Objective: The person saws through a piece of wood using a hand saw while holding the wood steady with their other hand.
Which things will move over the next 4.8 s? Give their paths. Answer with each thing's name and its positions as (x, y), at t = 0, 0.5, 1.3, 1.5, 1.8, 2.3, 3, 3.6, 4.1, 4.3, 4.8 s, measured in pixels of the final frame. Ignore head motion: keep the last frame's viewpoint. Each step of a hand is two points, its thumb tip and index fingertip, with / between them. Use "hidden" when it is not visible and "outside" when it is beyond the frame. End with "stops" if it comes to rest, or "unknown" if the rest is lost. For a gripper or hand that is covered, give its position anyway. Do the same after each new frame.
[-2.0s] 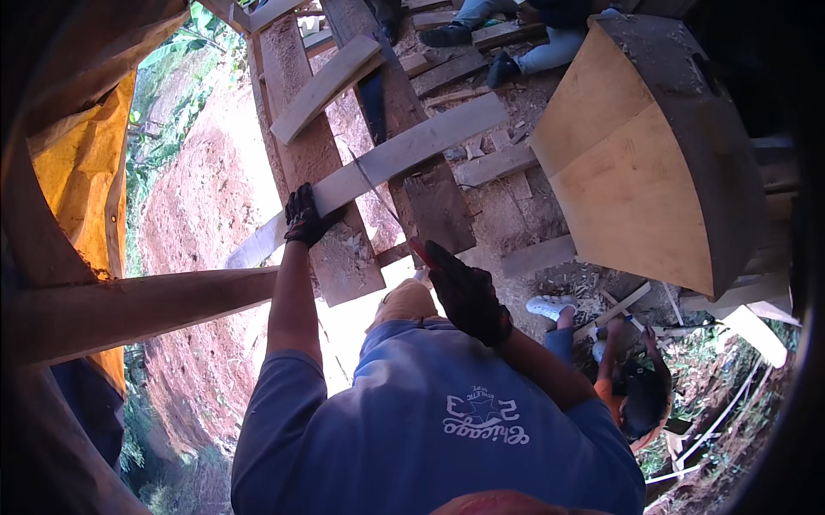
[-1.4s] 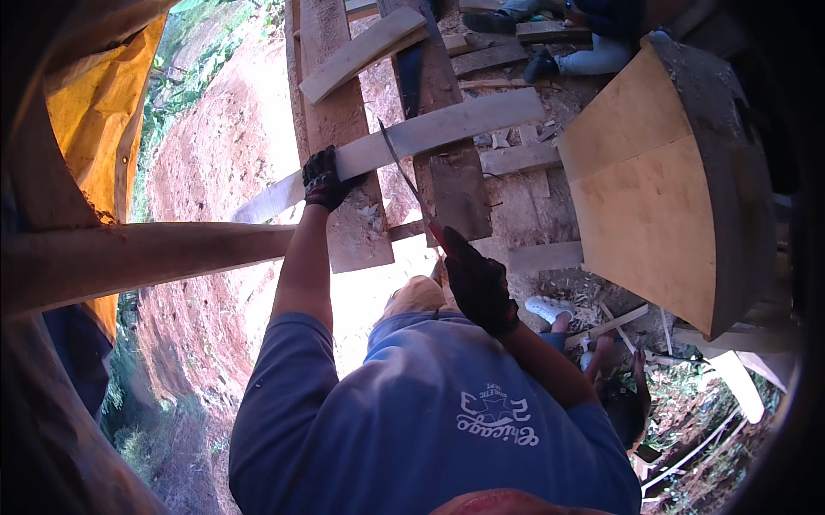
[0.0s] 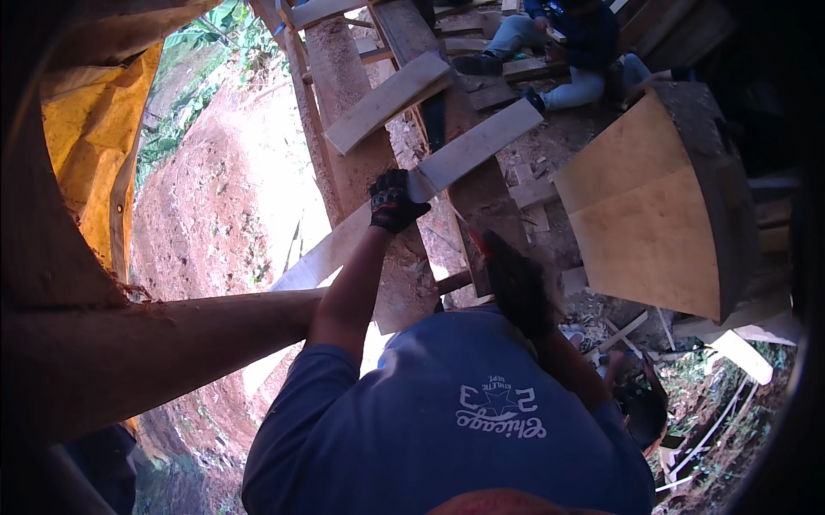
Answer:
long pale wooden plank: (410, 189) (399, 211) (396, 214) (396, 212) (404, 227) (402, 218) (402, 223) (406, 226) (411, 225) (406, 226) (401, 228)
narrow hand saw with red handle: (468, 229) (475, 240) (466, 230) (462, 226) (466, 219) (478, 222) (468, 216) (439, 186) (440, 194) (469, 225) (484, 251)
left hand: (426, 206)/(406, 173) (436, 223)/(419, 183) (428, 207)/(425, 190) (429, 207)/(427, 197) (435, 219)/(428, 208) (439, 211)/(430, 202) (437, 214)/(430, 203) (438, 217)/(432, 201) (444, 218)/(436, 199) (439, 218)/(434, 206) (439, 214)/(435, 206)
right hand: (493, 264)/(489, 241) (497, 285)/(493, 261) (489, 264)/(489, 239) (485, 268)/(483, 241) (495, 256)/(490, 228) (516, 265)/(514, 232) (514, 259)/(513, 230) (461, 214)/(460, 192) (460, 227)/(460, 206) (491, 265)/(491, 240) (527, 306)/(524, 282)

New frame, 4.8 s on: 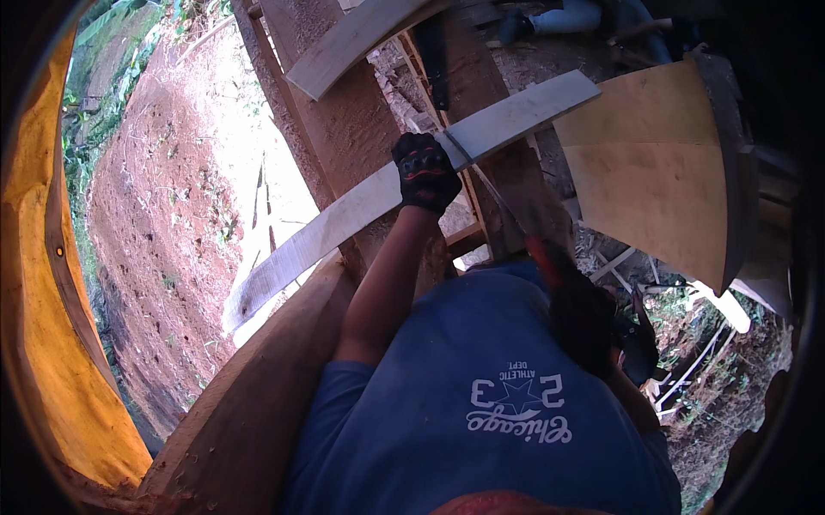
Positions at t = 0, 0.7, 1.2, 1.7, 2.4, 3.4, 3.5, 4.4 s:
long pale wooden plank: (397, 182) (398, 181) (405, 177) (400, 163) (419, 159) (416, 163) (416, 164) (410, 155)
narrow hand saw with red handle: (518, 227) (469, 151) (445, 118) (441, 115) (513, 197) (530, 220) (535, 226) (507, 193)
left hand: (442, 163)/(437, 153) (442, 162)/(435, 143) (449, 161)/(433, 133) (444, 150)/(422, 136) (450, 160)/(434, 148) (442, 149)/(434, 145) stops
right hand: (567, 295)/(566, 269) (504, 192)/(498, 166) (470, 153)/(462, 127) (450, 146)/(445, 117) (539, 241)/(539, 212) (568, 278)/(561, 256) (563, 277)/(555, 254) (533, 240)/(532, 210)

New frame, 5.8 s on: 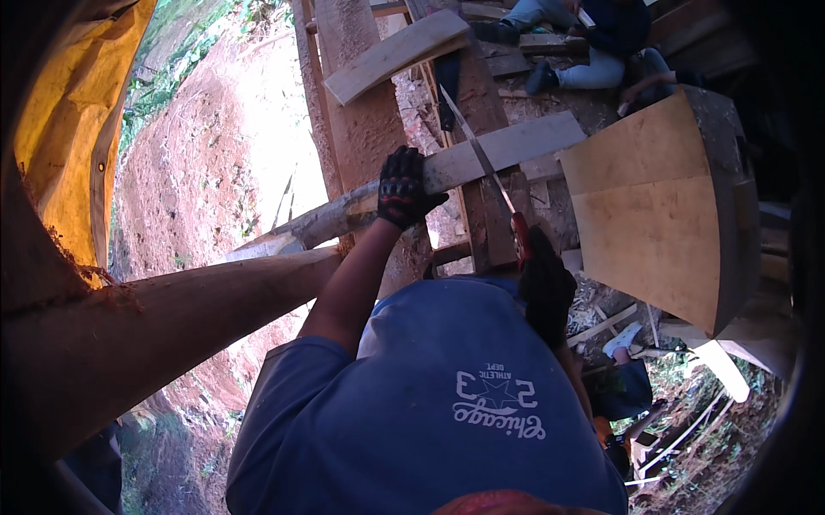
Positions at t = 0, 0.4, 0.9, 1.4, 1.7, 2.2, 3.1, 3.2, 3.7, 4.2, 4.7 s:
narrow hand saw with red handle: (511, 207) (485, 215) (488, 220) (487, 227) (474, 214) (477, 233) (477, 224) (480, 231) (459, 184) (478, 223) (473, 211)
left hand: (444, 199)/(420, 152) (444, 196)/(420, 149) (444, 194)/(426, 154) (441, 191)/(426, 153) (438, 192)/(425, 154) (435, 187)/(423, 154) (435, 192)/(423, 156) (435, 192)/(424, 156) (435, 192)/(422, 155) (434, 183)/(418, 147) (428, 185)/(418, 150)
right hand: (529, 261)/(533, 236) (512, 257)/(510, 236) (519, 270)/(517, 258) (511, 281)/(514, 281) (487, 257)/(487, 241) (491, 279)/(493, 258) (489, 261)/(488, 241) (492, 269)/(492, 250) (475, 230)/(475, 212) (490, 268)/(492, 250) (492, 257)/(491, 234)

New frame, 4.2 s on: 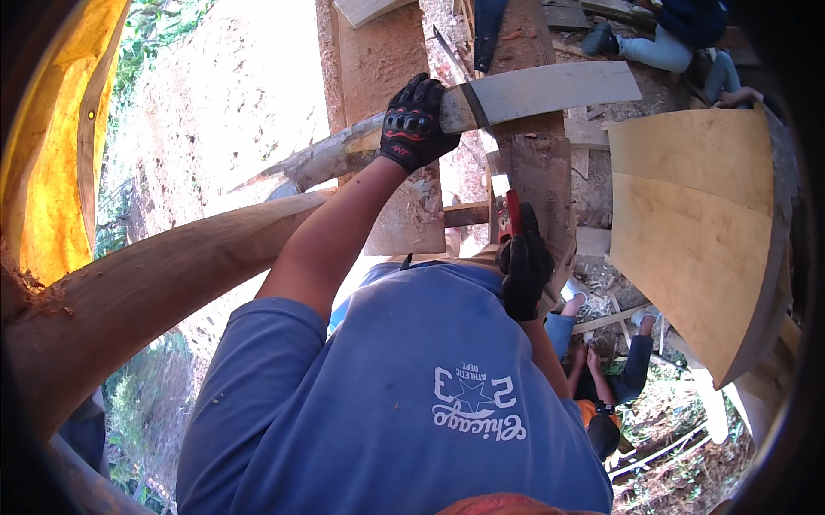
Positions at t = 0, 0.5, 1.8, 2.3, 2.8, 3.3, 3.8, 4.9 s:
long pale wooden plank: (420, 122) (423, 124) (427, 122) (424, 123) (425, 122) (438, 109) (434, 112) (424, 120)
narrow hand saw with red handle: (503, 185) (499, 171) (500, 185) (495, 156) (483, 142) (474, 123) (491, 157) (518, 205)
right hand: (508, 241)/(514, 220) (511, 230)/(516, 203) (512, 235)/(514, 214) (507, 216)/(511, 200) (502, 198)/(504, 171) (492, 196)/(496, 172) (496, 219)/(499, 191) (540, 266)/(543, 236)

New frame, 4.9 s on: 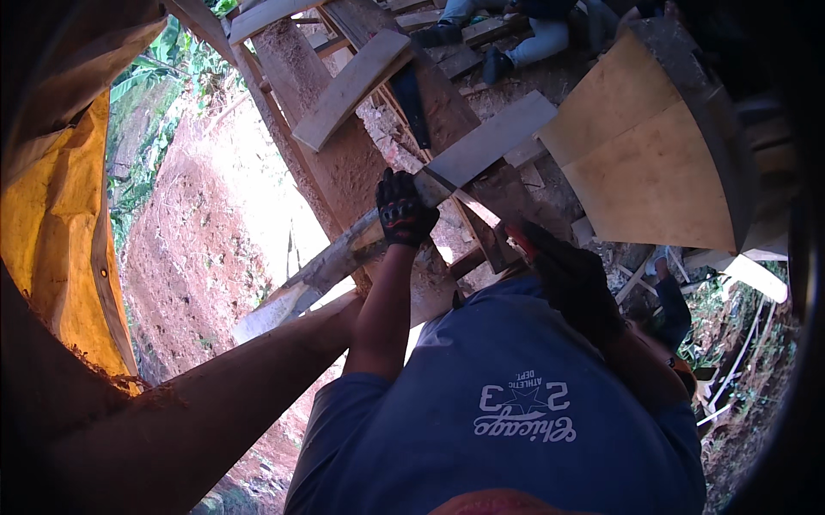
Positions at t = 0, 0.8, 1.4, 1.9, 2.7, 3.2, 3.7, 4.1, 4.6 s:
narrow hand saw with red handle: (499, 225) (497, 224) (430, 162) (427, 150) (421, 153) (431, 163) (473, 200) (491, 236) (485, 211)
right hand: (537, 257)/(527, 236) (538, 259)/(530, 241) (446, 180)/(443, 173) (434, 159)/(436, 156) (432, 160)/(428, 151) (459, 196)/(456, 184) (507, 236)/(502, 206) (525, 265)/(519, 236) (513, 243)/(506, 215)

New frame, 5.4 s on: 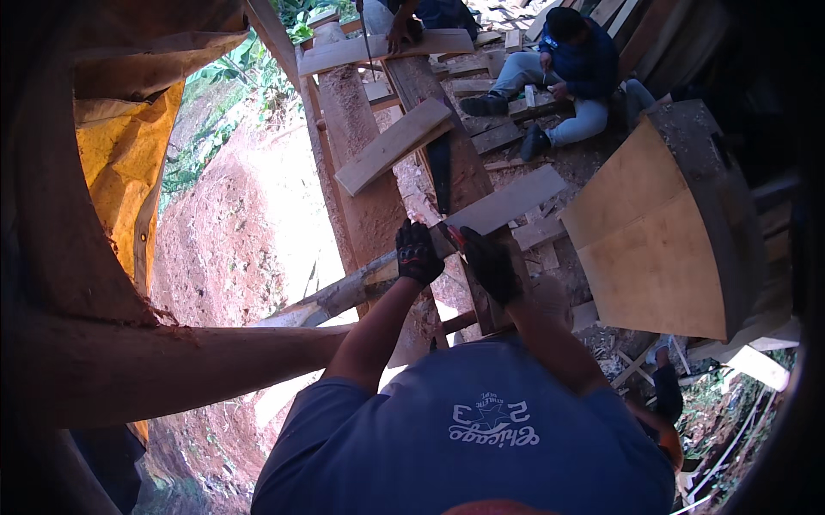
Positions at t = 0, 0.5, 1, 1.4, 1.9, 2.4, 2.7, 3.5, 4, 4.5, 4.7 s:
long pale wooden plank: (418, 254) (422, 257) (418, 270) (412, 274) (410, 268) (410, 271) (412, 273) (412, 268) (411, 275) (412, 272) (411, 261)
narrow hand saw with red handle: (447, 232) (454, 236) (452, 244) (444, 245) (461, 251) (473, 288) (470, 278) (477, 286) (466, 270) (450, 244) (474, 288)
left hand: (436, 255)/(425, 230) (448, 256)/(443, 244) (445, 264)/(444, 254) (446, 263)/(441, 254) (443, 261)/(438, 253) (443, 262)/(437, 256) (442, 268)/(438, 257) (443, 266)/(438, 256) (443, 268)/(440, 259) (444, 264)/(437, 254) (432, 260)/(430, 255)
right hand: (466, 253)/(462, 244) (475, 261)/(469, 246) (469, 256)/(464, 245) (461, 264)/(453, 243) (485, 293)/(481, 271) (497, 332)/(496, 316) (493, 319)/(494, 304) (506, 326)/(501, 305) (490, 305)/(487, 289) (467, 284)/(469, 268) (498, 333)/(498, 316)

